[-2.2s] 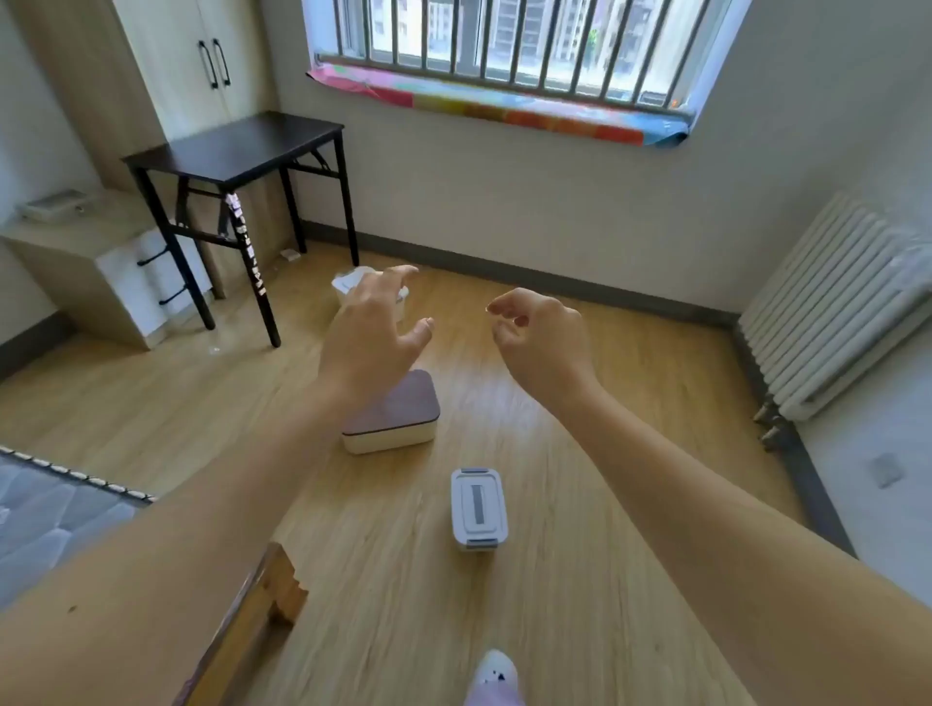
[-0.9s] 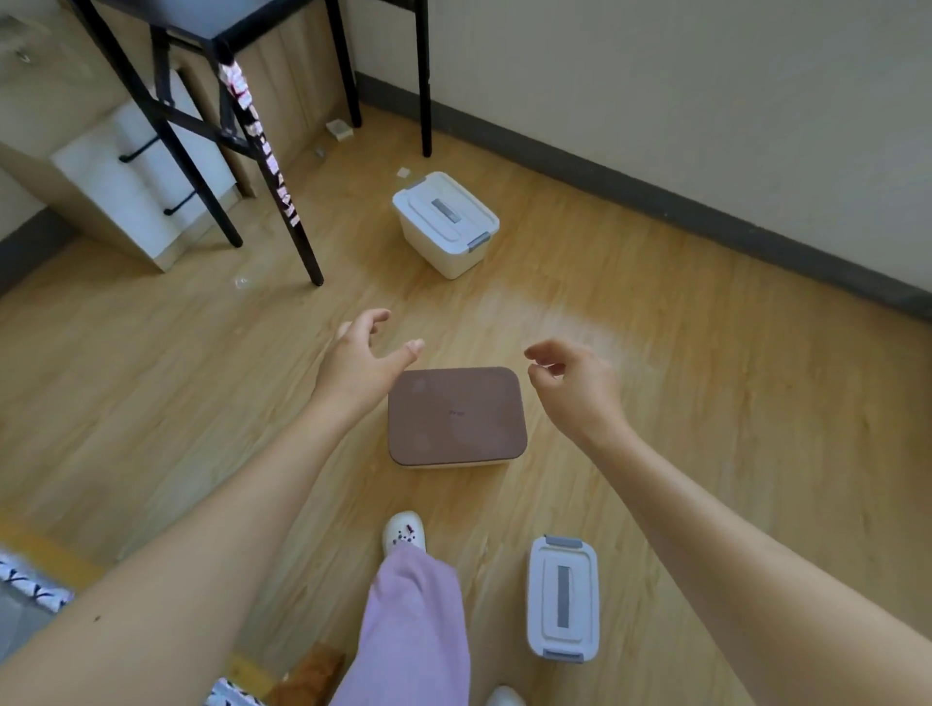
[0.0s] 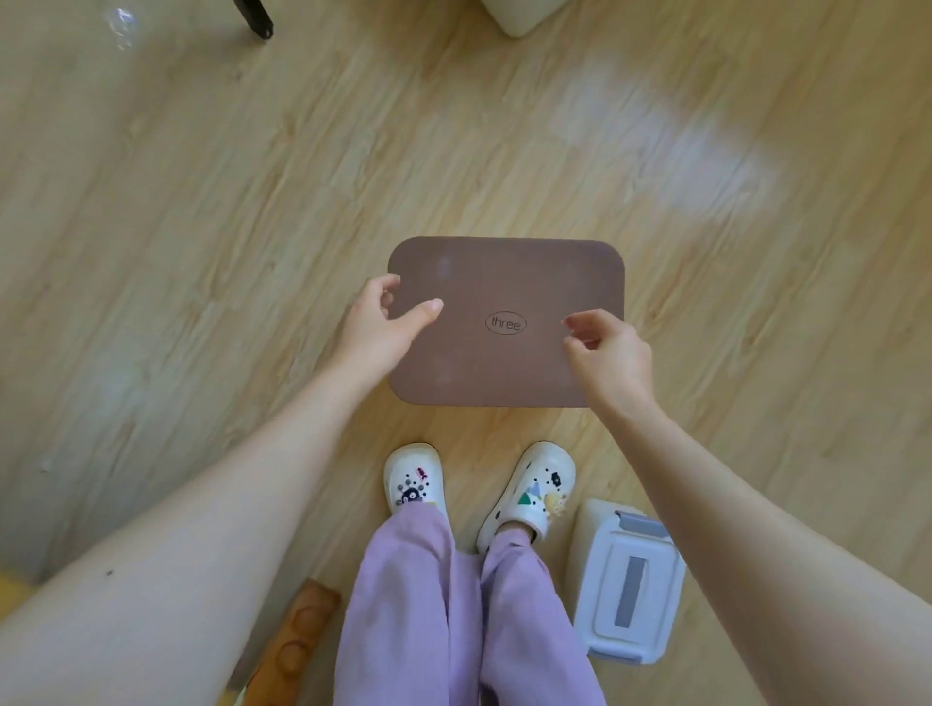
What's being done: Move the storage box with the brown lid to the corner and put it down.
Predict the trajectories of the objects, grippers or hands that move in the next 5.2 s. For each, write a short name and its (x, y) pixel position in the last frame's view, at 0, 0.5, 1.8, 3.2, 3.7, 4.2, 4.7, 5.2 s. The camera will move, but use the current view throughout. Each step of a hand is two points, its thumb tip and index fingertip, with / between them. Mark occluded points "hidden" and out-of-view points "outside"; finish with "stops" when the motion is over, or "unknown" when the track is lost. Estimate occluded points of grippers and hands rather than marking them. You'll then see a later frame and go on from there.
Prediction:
storage box with brown lid: (505, 322) (504, 325) (759, 78) hidden outside outside outside outside
left hand: (435, 297)/(397, 273) (445, 305)/(386, 285) outside unknown
right hand: (580, 335)/(566, 317) (600, 330)/(633, 308) outside unknown

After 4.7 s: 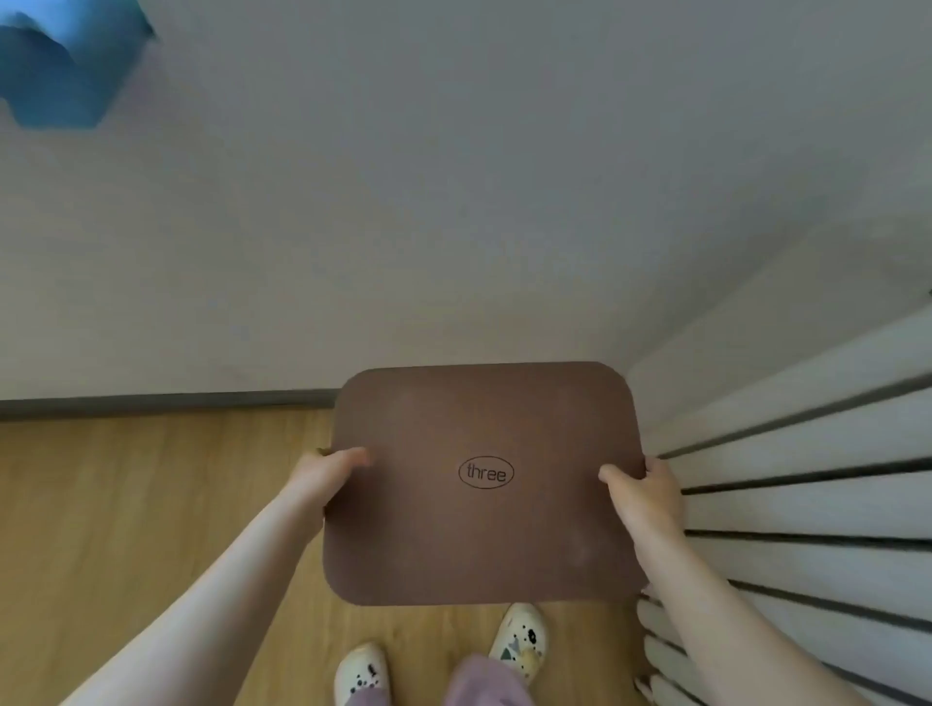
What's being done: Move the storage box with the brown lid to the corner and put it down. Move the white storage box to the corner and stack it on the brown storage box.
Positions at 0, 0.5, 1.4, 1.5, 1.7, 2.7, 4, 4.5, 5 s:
storage box with brown lid: (486, 477) (491, 456) (479, 437) (479, 435) (469, 440) stops
left hand: (374, 453)/(351, 454) (426, 437)/(415, 440) (427, 420)/(405, 416) (424, 422)/(395, 414) (414, 426)/(389, 411) outside unknown
right hand: (603, 466)/(622, 459) (558, 442)/(571, 443) (529, 434)/(543, 422) (530, 428)/(546, 413) (521, 417)/(530, 396) (7, 481)/outside unknown

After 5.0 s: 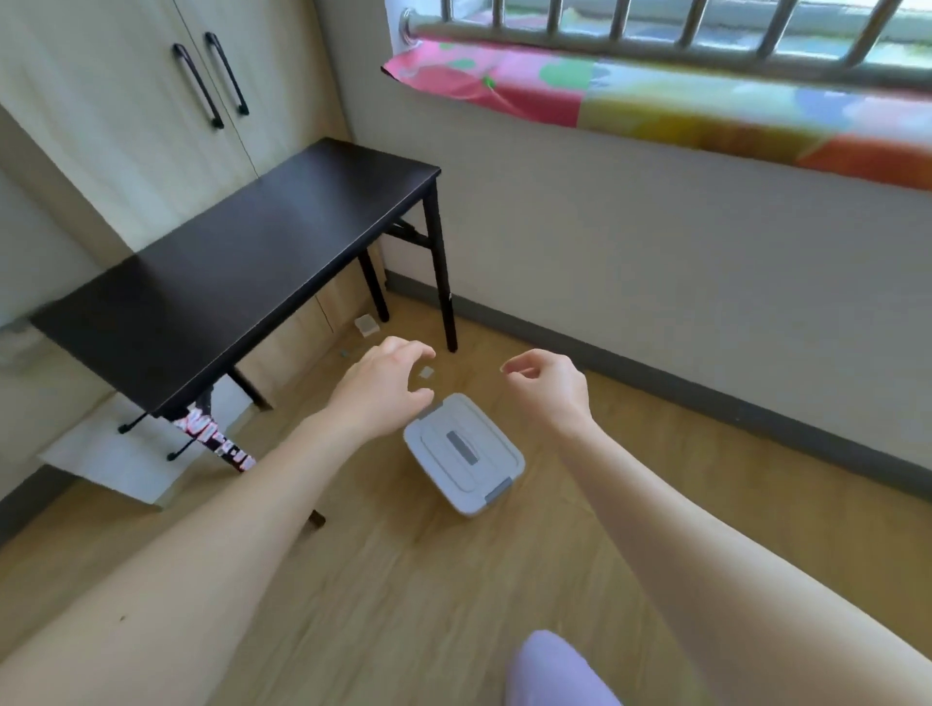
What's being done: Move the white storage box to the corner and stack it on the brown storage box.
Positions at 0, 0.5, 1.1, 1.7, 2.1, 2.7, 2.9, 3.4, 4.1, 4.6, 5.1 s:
larger white storage box with gray handle: (463, 451) (463, 451) (463, 451) (464, 456) (463, 462) (492, 417) (513, 383) (605, 324) outside outside outside
left hand: (432, 383)/(434, 346) (434, 321)/(442, 299) (455, 373)/(458, 358) (440, 421)/(428, 399) (445, 421)/(435, 414) (468, 369)/(458, 365) (481, 331)/(471, 326) (560, 249)/(542, 251) (868, 344)/(811, 329) outside outside
right hand: (521, 369)/(504, 363) (506, 347)/(497, 343) (491, 407)/(496, 403) (482, 479)/(506, 487) (487, 487)/(498, 495) (527, 439)/(536, 446) (555, 406)/(571, 414) (672, 367)/(694, 377) outside outside outside

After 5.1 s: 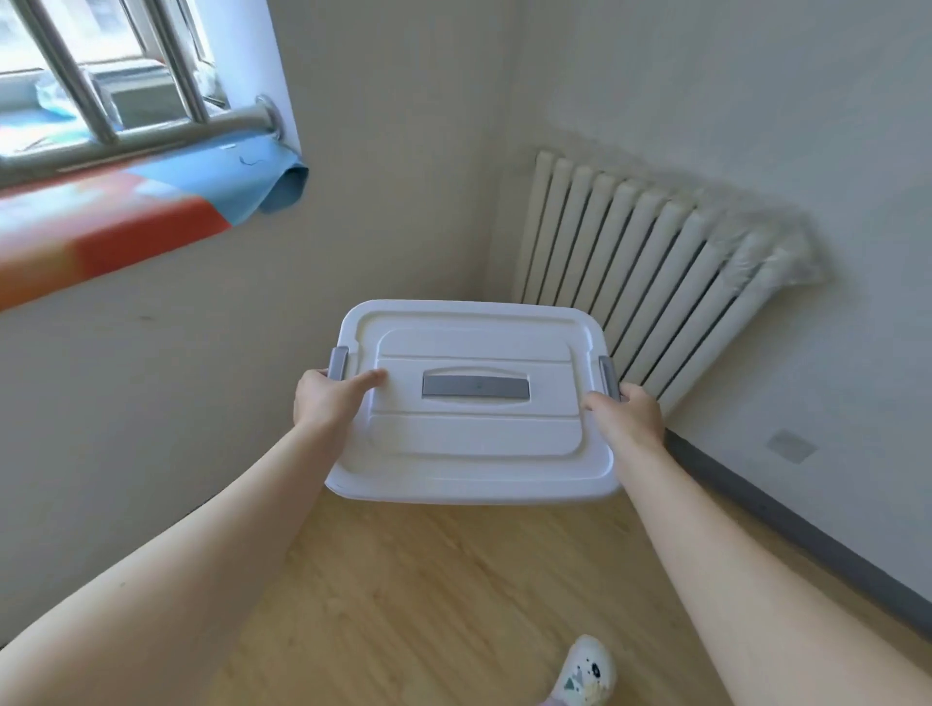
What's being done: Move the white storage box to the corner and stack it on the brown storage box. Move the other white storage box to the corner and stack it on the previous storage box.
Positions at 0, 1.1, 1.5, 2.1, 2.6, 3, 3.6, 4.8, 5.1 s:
larger white storage box with gray handle: (476, 395) (491, 227) (463, 266) (447, 319) (446, 335) (446, 336) (446, 337) (450, 321) (450, 321)
left hand: (386, 367)/(356, 386) (441, 248)/(424, 257) (423, 292)/(412, 290) (421, 346)/(412, 345) (420, 360)/(406, 358) (421, 359)/(406, 357) (418, 360)/(403, 359) (415, 253)/(398, 247) (401, 239)/(380, 234)
right hand: (588, 403)/(594, 396) (545, 206)/(542, 209) (506, 242)/(502, 246) (481, 295)/(478, 298) (482, 313)/(481, 310) (485, 320)/(489, 317) (487, 322)/(491, 319) (452, 240)/(441, 243) (429, 221)/(416, 227)

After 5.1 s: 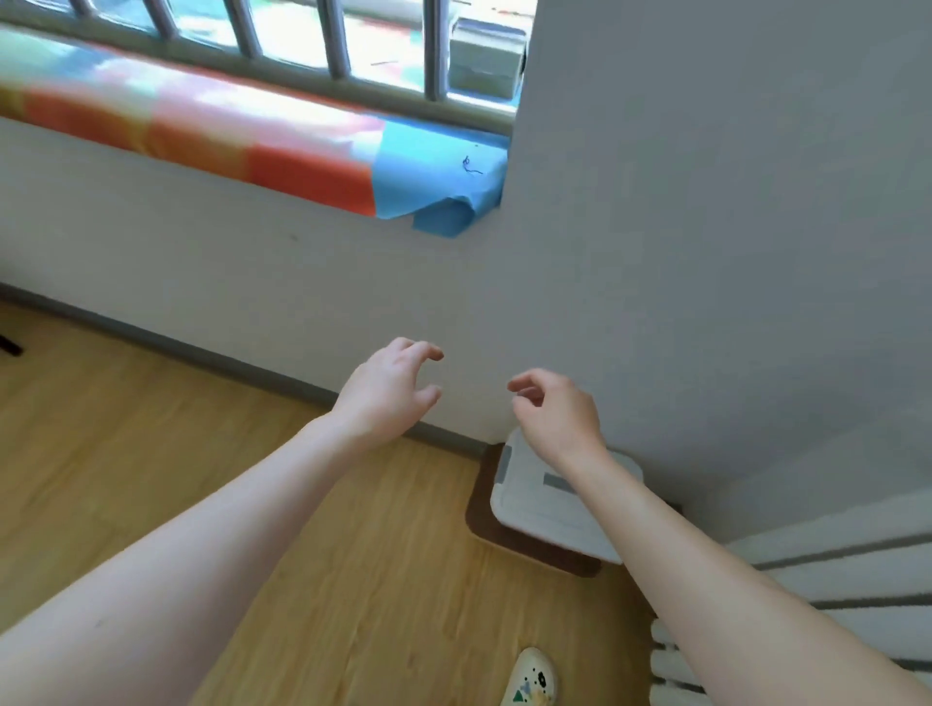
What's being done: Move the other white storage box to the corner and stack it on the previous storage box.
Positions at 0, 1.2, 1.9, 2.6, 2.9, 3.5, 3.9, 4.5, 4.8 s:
left hand: (442, 380)/(442, 349) outside unknown
right hand: (520, 393)/(506, 382) outside outside unknown

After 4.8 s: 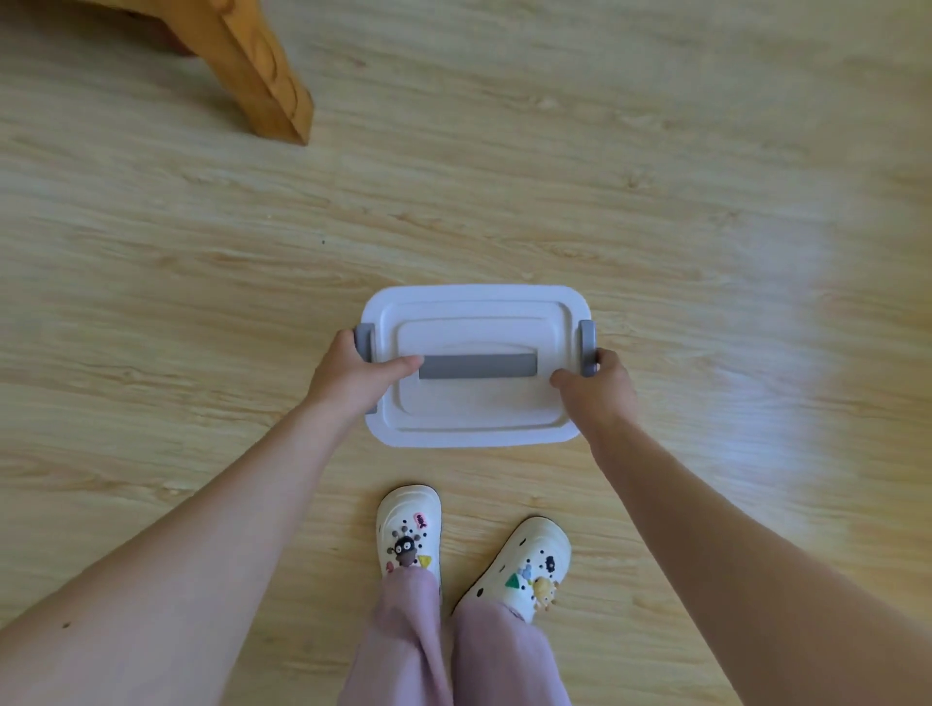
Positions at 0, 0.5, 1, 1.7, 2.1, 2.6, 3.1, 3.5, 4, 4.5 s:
small white storage box with gray handle: (478, 365) hidden hidden hidden hidden hidden hidden hidden outside outside

